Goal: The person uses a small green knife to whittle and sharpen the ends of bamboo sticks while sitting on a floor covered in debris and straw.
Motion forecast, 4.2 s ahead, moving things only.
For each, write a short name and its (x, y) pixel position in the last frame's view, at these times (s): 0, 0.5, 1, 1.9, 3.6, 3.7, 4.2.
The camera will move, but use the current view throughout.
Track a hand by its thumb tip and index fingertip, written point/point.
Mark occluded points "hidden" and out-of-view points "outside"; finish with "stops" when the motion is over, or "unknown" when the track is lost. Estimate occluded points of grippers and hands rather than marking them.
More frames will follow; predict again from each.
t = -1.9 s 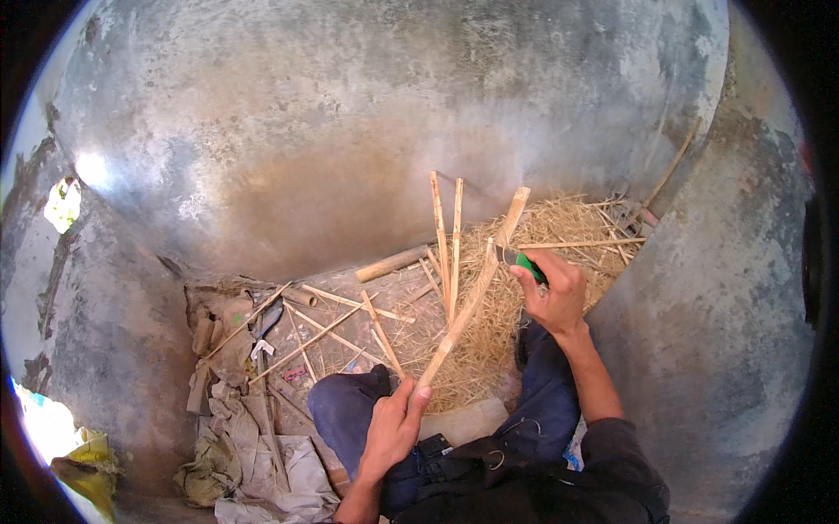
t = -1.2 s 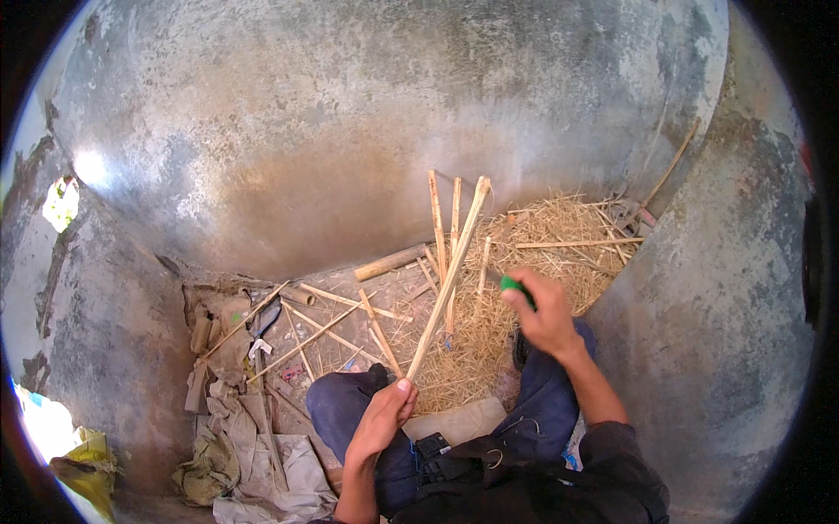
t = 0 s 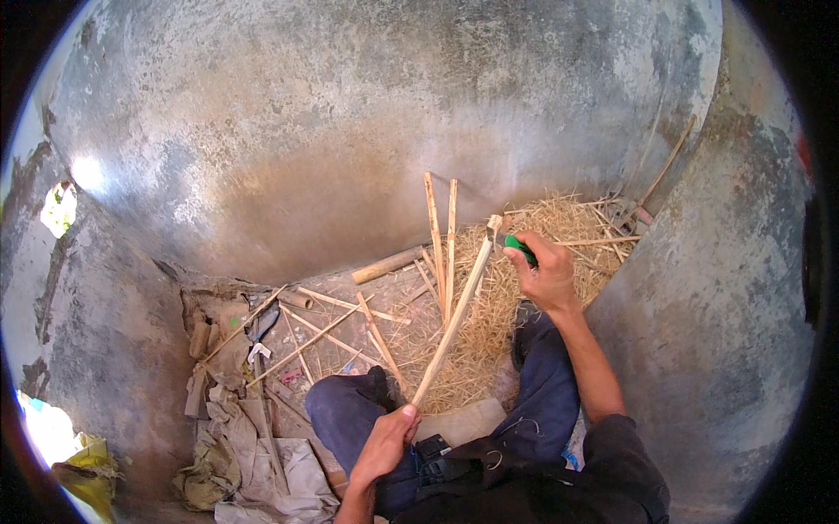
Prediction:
green utility knife: (518, 246) (508, 242) (547, 235) (536, 233) (507, 255) (503, 254) (513, 277)
long split bamboo stick: (444, 343) (439, 338) (429, 328) (444, 328) (442, 340) (440, 341) (421, 331)
left hand: (409, 404)/(413, 430) (402, 400)/(400, 425) (403, 391)/(395, 407) (417, 381)/(426, 379) (413, 398)/(429, 403) (410, 399)/(429, 405) (400, 391)/(419, 395)
right hand: (505, 248)/(513, 241) (514, 240)/(507, 253) (519, 229)/(526, 206) (506, 231)/(500, 228) (492, 265)/(501, 250) (492, 262)/(500, 245) (500, 271)/(491, 275)

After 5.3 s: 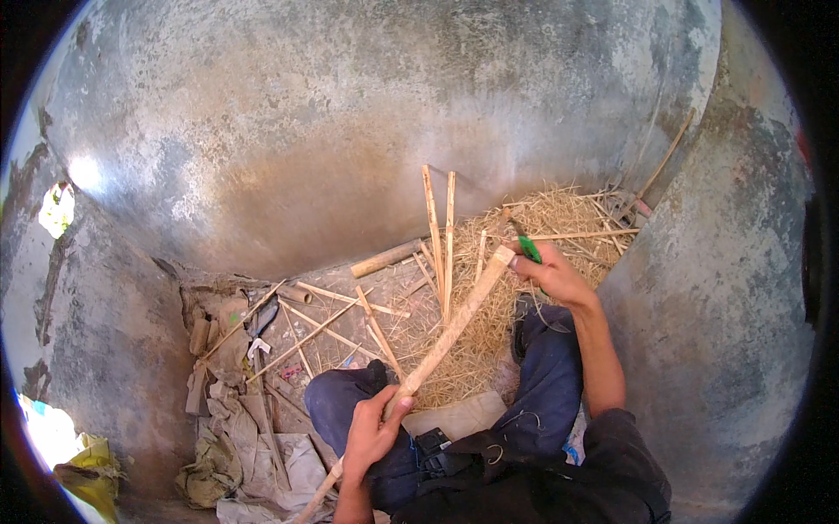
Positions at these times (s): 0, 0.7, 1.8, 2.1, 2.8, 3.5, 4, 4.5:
green utility knife: (528, 248) (466, 319) (446, 342) (514, 250) (500, 259) (507, 251) (520, 247) (540, 237)
long split bamboo stick: (425, 368) (423, 312) (433, 308) (441, 345) (426, 348) (419, 361) (425, 366) (434, 338)
left hand: (410, 397)/(408, 395) (394, 373)/(420, 385) (414, 379)/(416, 376) (421, 403)/(422, 403) (411, 401)/(407, 400) (416, 394)/(407, 391) (418, 399)/(412, 396) (404, 395)/(422, 399)
right hand: (507, 263)/(494, 252) (460, 327)/(463, 311) (444, 342)/(454, 323) (500, 254)/(510, 244) (502, 249)/(494, 265) (484, 252)/(484, 234) (494, 250)/(497, 255) (516, 236)/(505, 232)

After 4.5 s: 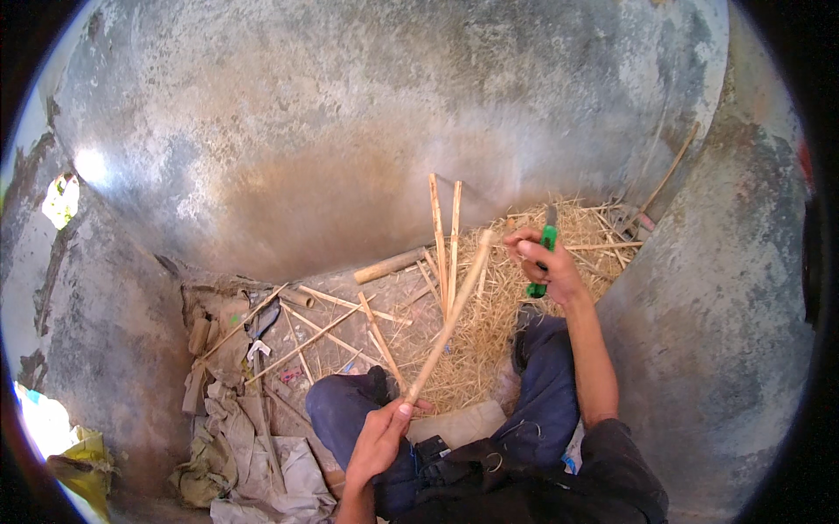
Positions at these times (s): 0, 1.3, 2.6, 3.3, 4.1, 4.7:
green utility knife: (545, 249) (445, 365) (521, 263) (448, 361) (516, 272) (452, 356)
long split bamboo stick: (438, 346) (437, 305) (446, 350) (451, 306) (449, 333) (447, 315)
left hand: (407, 402)/(425, 407) (415, 383)/(413, 380) (419, 407)/(413, 418) (417, 374)/(427, 400) (415, 395)/(420, 419) (425, 386)/(419, 391)
right hand: (522, 247)/(511, 244) (438, 378)/(438, 350) (510, 265)/(515, 251) (438, 373)/(446, 353) (502, 282)/(509, 271) (448, 362)/(457, 344)

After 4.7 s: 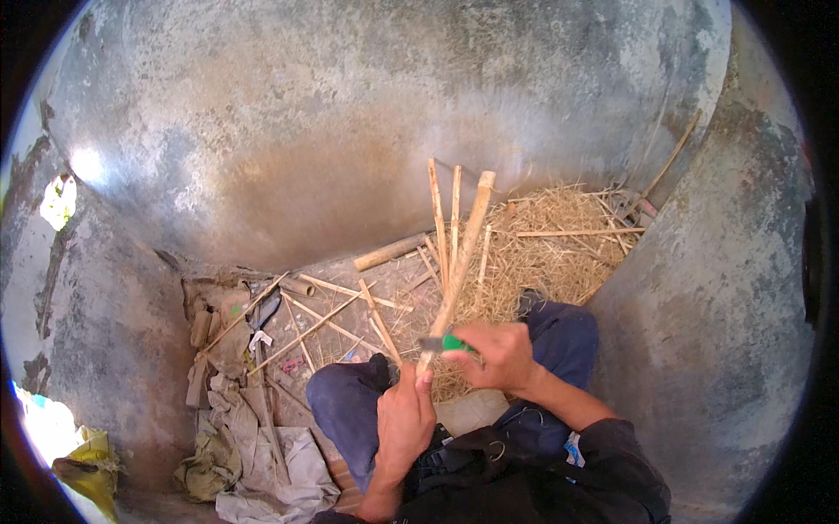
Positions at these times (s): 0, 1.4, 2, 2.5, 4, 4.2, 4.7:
green utility knife: (454, 343) (459, 337) (513, 248) (553, 223) (521, 260) (506, 264) (454, 342)
long split bamboo stick: (448, 301) (446, 307) (442, 345) (433, 346) (416, 340) (412, 329) (432, 301)
left hand: (426, 374)/(421, 379) (434, 377)/(422, 377) (425, 402)/(420, 414) (415, 405)/(409, 417) (404, 391)/(401, 404) (399, 385)/(402, 402) (414, 367)/(425, 389)
right hand: (449, 350)/(458, 331) (451, 348)/(459, 331) (502, 254)/(510, 244) (547, 230)/(543, 236) (503, 268)/(499, 254) (486, 275)/(490, 246) (450, 354)/(450, 332)

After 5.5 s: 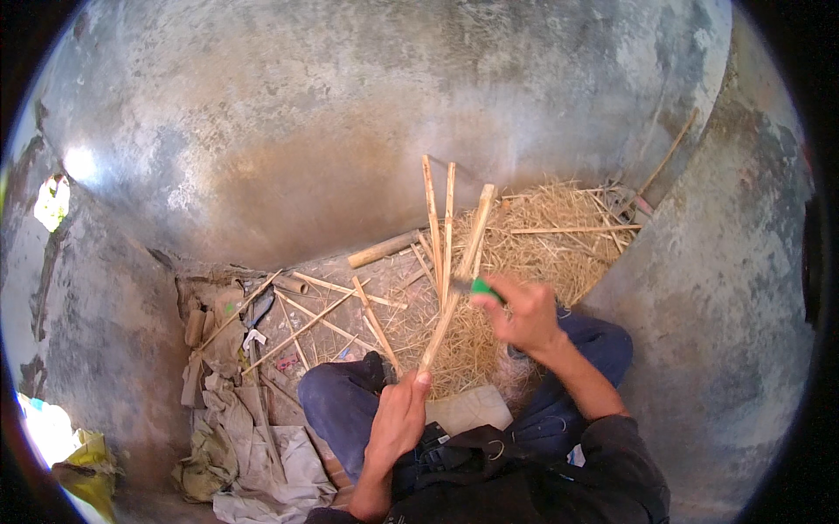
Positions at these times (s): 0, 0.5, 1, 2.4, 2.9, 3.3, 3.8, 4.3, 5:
green utility knife: (482, 288) (515, 250) (542, 228) (539, 251) (451, 348) (443, 353) (452, 341) (518, 251) (502, 313)
long split bamboo stick: (447, 313) (446, 338) (451, 346) (427, 326) (435, 301) (439, 293) (443, 297) (451, 340) (411, 312)
left hand: (423, 373)/(423, 388) (418, 391)/(416, 409) (413, 397)/(412, 429) (401, 379)/(408, 412) (413, 366)/(423, 391) (418, 362)/(424, 387) (417, 369)/(421, 394) (424, 394)/(424, 415) (402, 376)/(397, 389)
right hand: (474, 299)/(483, 282) (506, 257)/(515, 243) (538, 235)/(533, 232) (522, 259)/(534, 240) (446, 359)/(451, 341) (438, 364)/(444, 346) (450, 343)/(459, 328) (502, 266)/(510, 252) (476, 324)/(467, 290)

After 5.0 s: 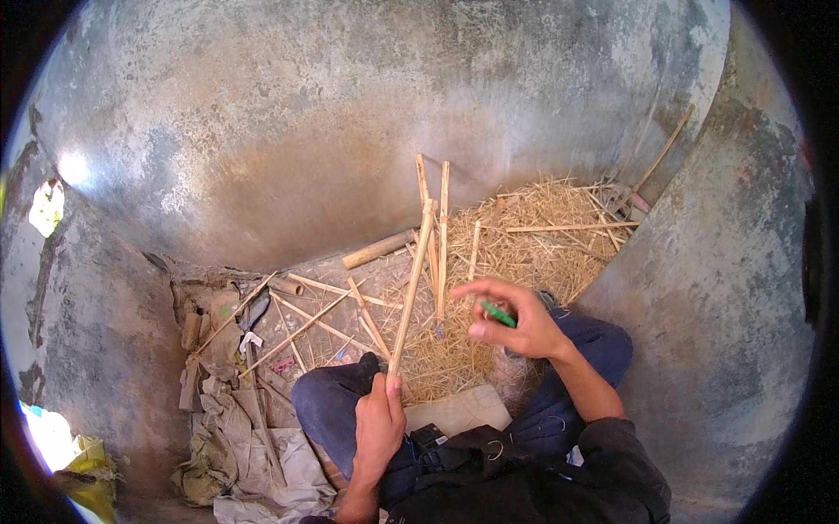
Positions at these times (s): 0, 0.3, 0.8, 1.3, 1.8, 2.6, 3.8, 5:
green utility knife: (498, 314) (527, 246) (506, 254) (507, 256) (506, 260) (544, 234) (458, 339) (499, 284)
long split bamboo stick: (406, 314) (434, 326) (442, 339) (441, 345) (437, 351) (424, 333) (456, 296) (448, 323)
left hand: (398, 379)/(393, 392) (415, 383)/(406, 393) (426, 390)/(412, 397) (421, 395)/(409, 402) (418, 396)/(405, 403) (394, 385)/(400, 416) (431, 364)/(429, 376) (417, 384)/(428, 382)
right hand: (472, 326)/(462, 292) (495, 247)/(507, 206) (488, 263)/(493, 240) (496, 261)/(498, 251) (499, 264)/(493, 256) (525, 233)/(527, 212) (451, 351)/(462, 331) (486, 293)/(494, 283)

